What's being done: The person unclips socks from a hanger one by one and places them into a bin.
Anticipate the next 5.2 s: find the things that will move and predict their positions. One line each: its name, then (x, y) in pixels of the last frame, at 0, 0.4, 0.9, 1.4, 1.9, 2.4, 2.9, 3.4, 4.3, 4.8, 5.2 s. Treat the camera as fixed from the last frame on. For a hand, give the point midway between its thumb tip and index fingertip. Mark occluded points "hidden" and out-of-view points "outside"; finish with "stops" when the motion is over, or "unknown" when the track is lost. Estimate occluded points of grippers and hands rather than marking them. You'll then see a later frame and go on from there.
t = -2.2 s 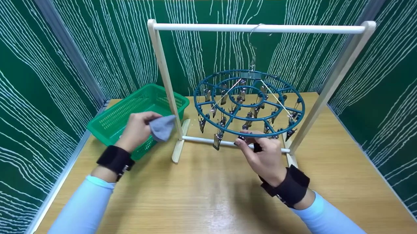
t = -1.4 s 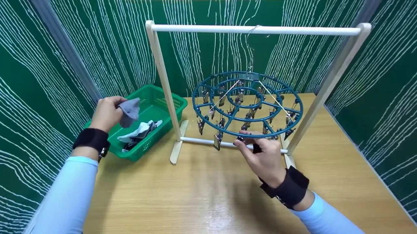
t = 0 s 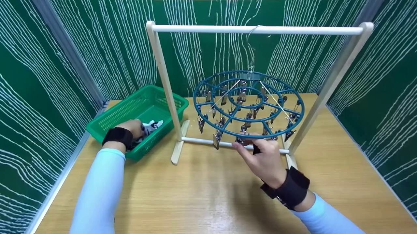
gray sock: (143, 130) (136, 135) stops
left hand: (151, 133) (154, 125) (166, 101) (198, 106) (232, 128) (234, 125) (227, 122) (223, 121) (211, 114) (216, 117) (219, 120)
right hand: (244, 142) (244, 142) (245, 141) (245, 141) (244, 142) (243, 143) (255, 145) (277, 130) (274, 134) stops

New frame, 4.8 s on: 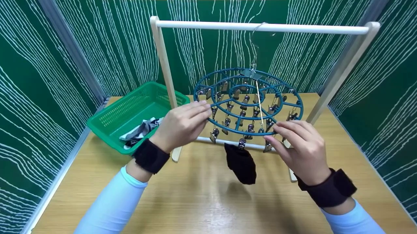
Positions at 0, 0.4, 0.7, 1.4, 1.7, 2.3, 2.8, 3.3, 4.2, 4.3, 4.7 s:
black sock: (241, 164) (241, 164) (241, 164) (241, 164) (241, 164) (241, 164) (241, 164) (238, 162) (227, 164) (220, 161) (199, 151)
left hand: (218, 114) (222, 117) (221, 116) (221, 116) (216, 116) (216, 141) (235, 166) (247, 160) (236, 157) (228, 153) (203, 142)
right hand: (277, 132) (280, 133) (266, 148) (243, 142) (243, 142) (243, 142) (245, 141) stops

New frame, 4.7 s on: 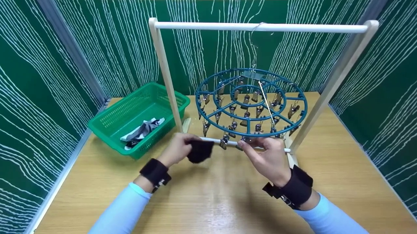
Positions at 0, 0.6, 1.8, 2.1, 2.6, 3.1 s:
black sock: (200, 151) (163, 125) (136, 116) (137, 127) (139, 134) (135, 134)
left hand: (204, 142) (166, 117) (141, 105) (146, 117) (152, 126) (149, 121)

